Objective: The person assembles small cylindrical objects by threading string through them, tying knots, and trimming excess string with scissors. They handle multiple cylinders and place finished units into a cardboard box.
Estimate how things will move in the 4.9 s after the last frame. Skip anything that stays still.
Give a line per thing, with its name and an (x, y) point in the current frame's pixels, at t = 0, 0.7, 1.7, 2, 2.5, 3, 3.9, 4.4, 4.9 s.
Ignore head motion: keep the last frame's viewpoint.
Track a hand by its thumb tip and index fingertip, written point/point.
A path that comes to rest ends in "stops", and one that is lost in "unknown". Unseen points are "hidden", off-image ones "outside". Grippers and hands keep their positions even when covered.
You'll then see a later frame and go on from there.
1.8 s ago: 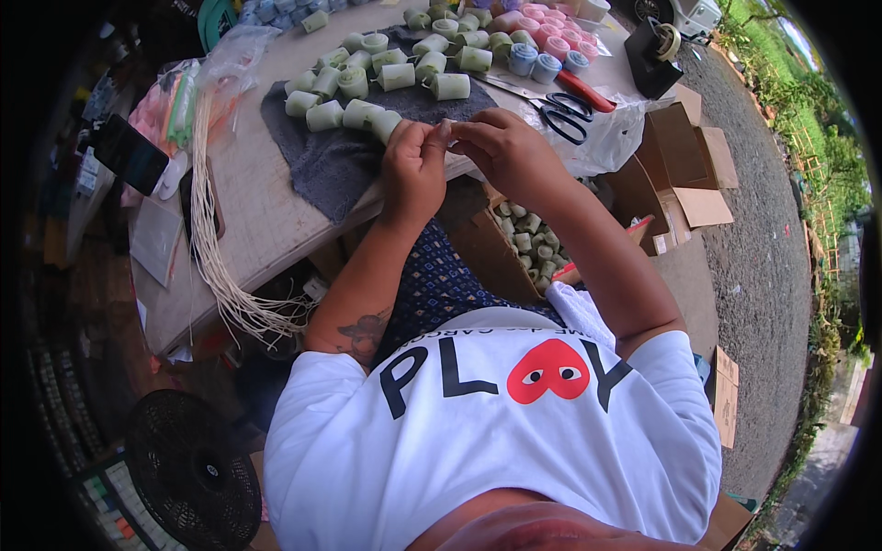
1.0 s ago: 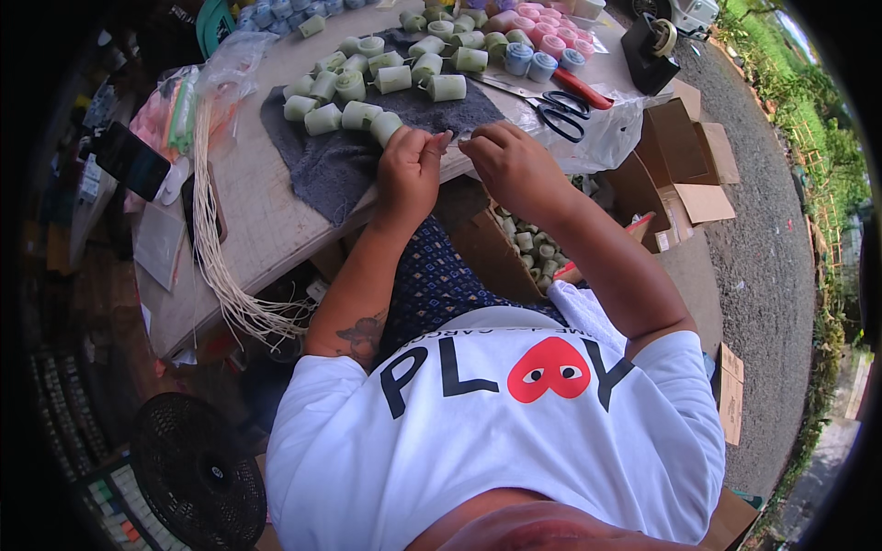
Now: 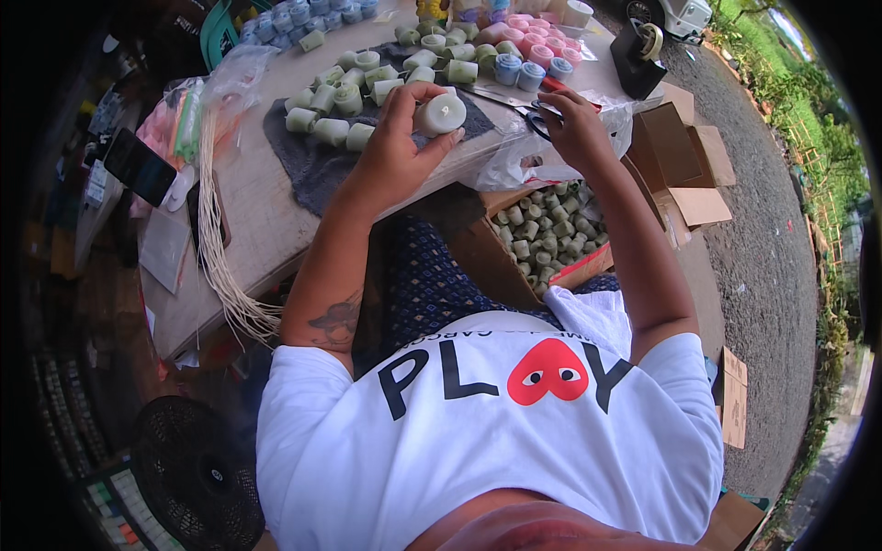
scissors with dark blue handles: (528, 110) (547, 114) (515, 102) (591, 100) (593, 107) (492, 98) (438, 169) (540, 127) (528, 109)
pale green cylindrical candle: (440, 114) (428, 138) (433, 136) (432, 141) (430, 140) (432, 130) (385, 106) (395, 105) (385, 110)
left hand: (450, 134)/(439, 93) (454, 145)/(437, 122) (452, 149)/(439, 118) (450, 149)/(436, 121) (449, 151)/(436, 122) (450, 140)/(431, 112) (366, 89)/(388, 90) (401, 114)/(381, 90) (353, 157)/(366, 125)
right hand: (541, 114)/(539, 98) (574, 127)/(551, 106) (493, 146)/(515, 76) (512, 139)/(557, 60) (475, 143)/(502, 68) (466, 137)/(494, 74) (447, 166)/(423, 187) (551, 149)/(556, 120) (450, 155)/(434, 125)

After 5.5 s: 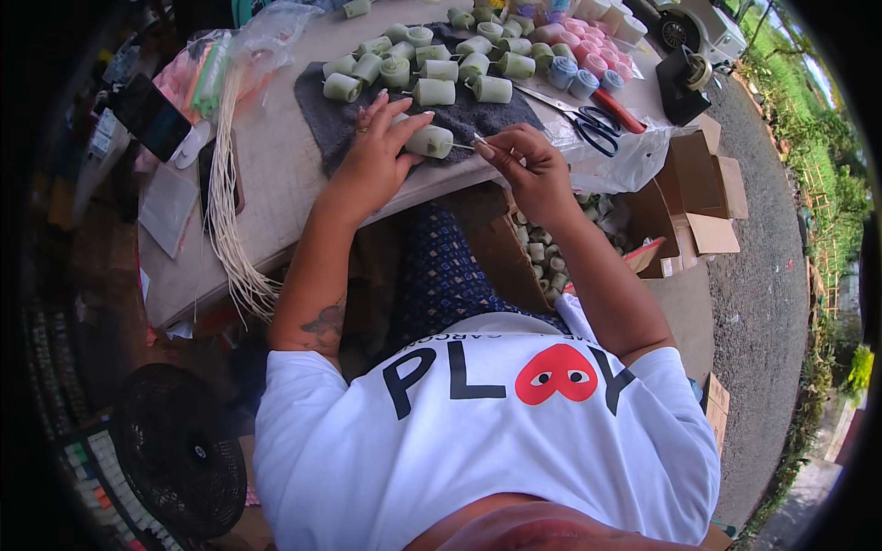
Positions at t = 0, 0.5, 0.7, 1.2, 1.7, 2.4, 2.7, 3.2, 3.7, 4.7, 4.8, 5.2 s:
pale green cylindrical candle: (429, 141) (442, 131) (447, 128) hidden hidden hidden hidden hidden hidden hidden hidden hidden
left hand: (414, 154)/(430, 117) (469, 141)/(469, 133) (472, 147)/(472, 138) (471, 147)/(466, 147) (467, 144)/(463, 145) (483, 143)/(479, 142) (479, 147)/(472, 144) (468, 131)/(461, 139) (474, 134)/(462, 139) (472, 136)/(461, 143) (475, 136)/(463, 145) (472, 132)/(463, 137)
right hand: (478, 153)/(481, 150) (483, 148)/(481, 144) (495, 142)/(489, 142) (489, 161)/(486, 164) (508, 137)/(497, 142) (503, 142)/(497, 144) (497, 158)/(497, 158) (475, 147)/(476, 145) (483, 142)/(471, 147) (472, 156)/(471, 147) (473, 159)/(476, 140) (484, 144)/(473, 145)

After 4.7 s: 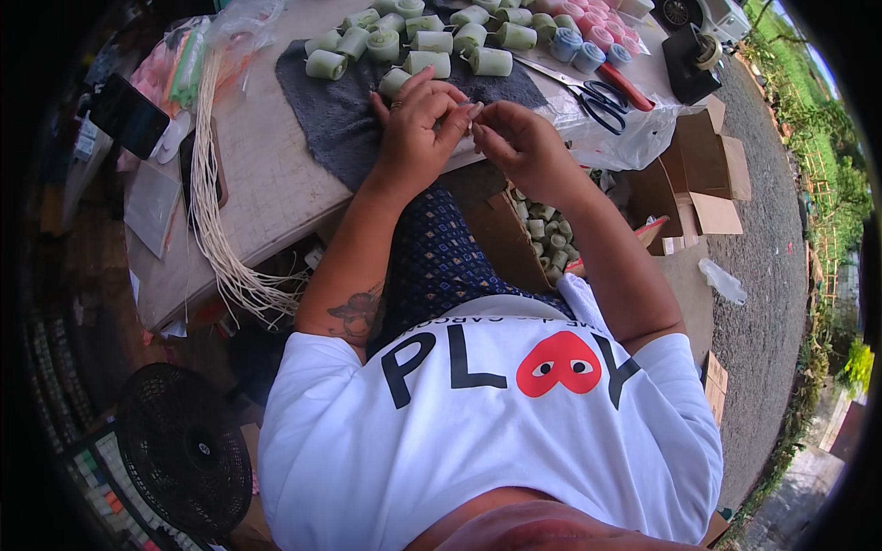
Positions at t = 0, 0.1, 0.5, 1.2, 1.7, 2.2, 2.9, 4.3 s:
right hand: (470, 133)/(469, 123) (471, 136)/(474, 116) (483, 121)/(471, 121) (481, 116)/(472, 118) (484, 116)/(473, 117) (470, 126)/(466, 120) (474, 134)/(471, 129) (488, 126)/(483, 115)

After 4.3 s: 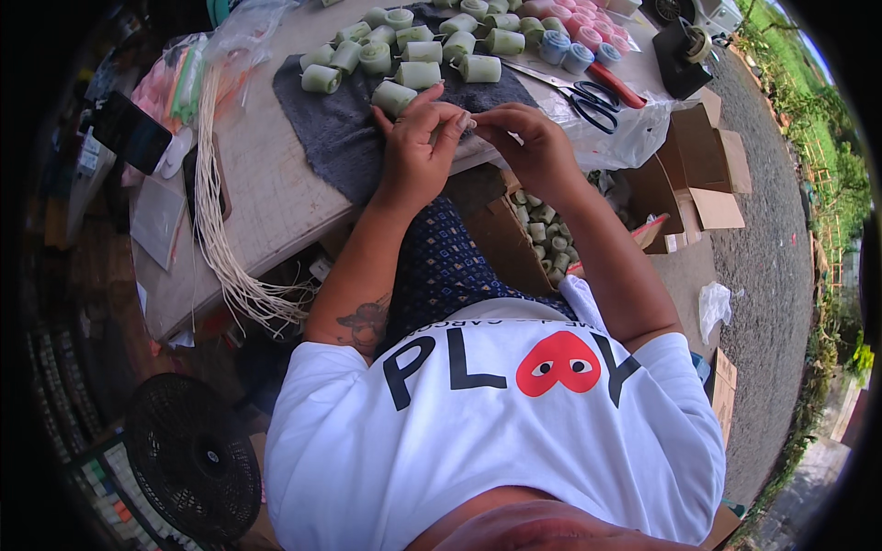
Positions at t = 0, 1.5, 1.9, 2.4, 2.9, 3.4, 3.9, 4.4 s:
pale green cylindrical candle: hidden hidden hidden hidden (443, 123) (454, 100) (452, 106) (483, 121)
left hand: (463, 119)/(464, 123) (463, 120)/(465, 124) (466, 126)/(463, 128) (469, 128)/(466, 128) (429, 141)/(451, 101) (456, 124)/(454, 74) (471, 128)/(450, 88) (488, 141)/(494, 97)
right hand: (481, 132)/(476, 121) (477, 136)/(476, 124) (488, 145)/(493, 134) (504, 150)/(509, 141) (504, 139)/(500, 127) (510, 127)/(506, 92) (530, 106)/(522, 80) (509, 124)/(514, 113)

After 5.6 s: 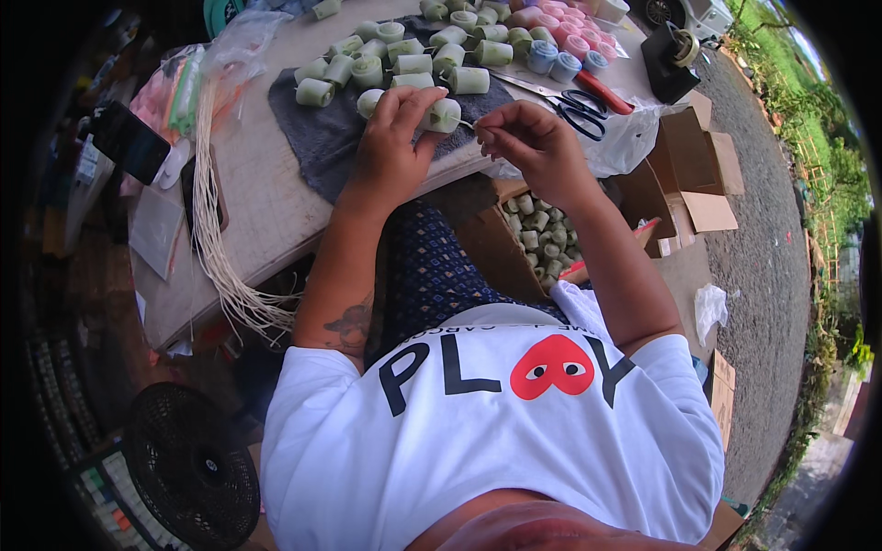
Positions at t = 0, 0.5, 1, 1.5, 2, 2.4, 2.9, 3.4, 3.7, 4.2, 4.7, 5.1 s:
pale green cylindrical candle: (441, 116) (426, 129) (443, 127) (413, 129) (413, 119) (409, 121) (421, 131) (399, 117) (401, 107) (406, 115) (409, 132) (413, 132)
left hand: (437, 130)/(443, 90) (425, 144)/(434, 105) (435, 140)/(442, 105) (398, 139)/(413, 98) (427, 153)/(442, 136) (424, 136)/(420, 134) (435, 144)/(436, 122) (429, 141)/(431, 133) (419, 128)/(424, 119) (425, 130)/(434, 129) (436, 162)/(445, 145) (439, 160)/(458, 149)
right hand: (485, 133)/(479, 124) (483, 155)/(473, 142) (494, 104)/(486, 110) (454, 120)/(457, 116) (447, 139)/(459, 115) (435, 147)/(426, 138) (449, 139)/(447, 129) (459, 144)/(459, 140) (433, 146)/(424, 154) (433, 145)/(428, 147) (462, 160)/(449, 168) (458, 163)/(450, 166)

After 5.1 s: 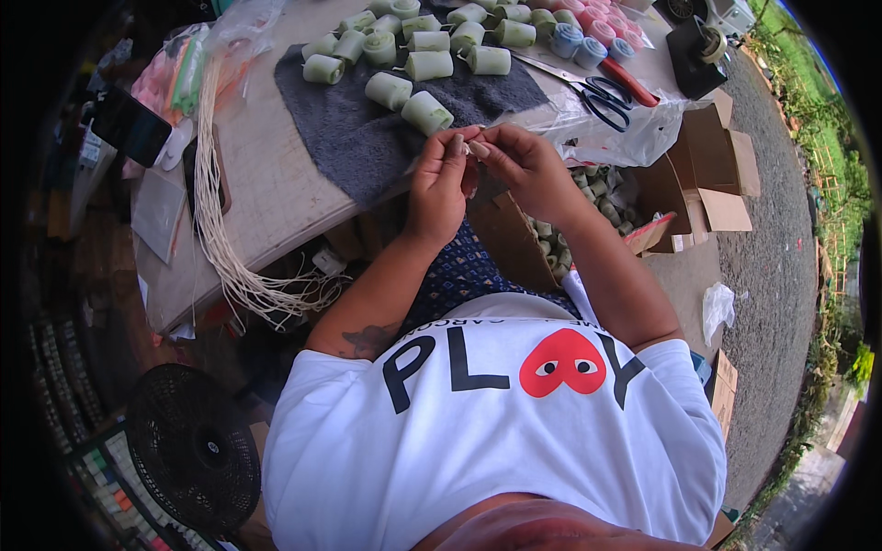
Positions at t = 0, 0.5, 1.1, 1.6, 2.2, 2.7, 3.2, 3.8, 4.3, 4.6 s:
right hand: (475, 148)/(466, 151) (473, 149)/(472, 142) (477, 150)/(470, 150) (470, 152)/(472, 150) (494, 144)/(492, 131) (485, 155)/(476, 139) (486, 160)/(475, 139) (490, 147)/(474, 136) (484, 153)/(481, 135) (491, 158)/(483, 134)

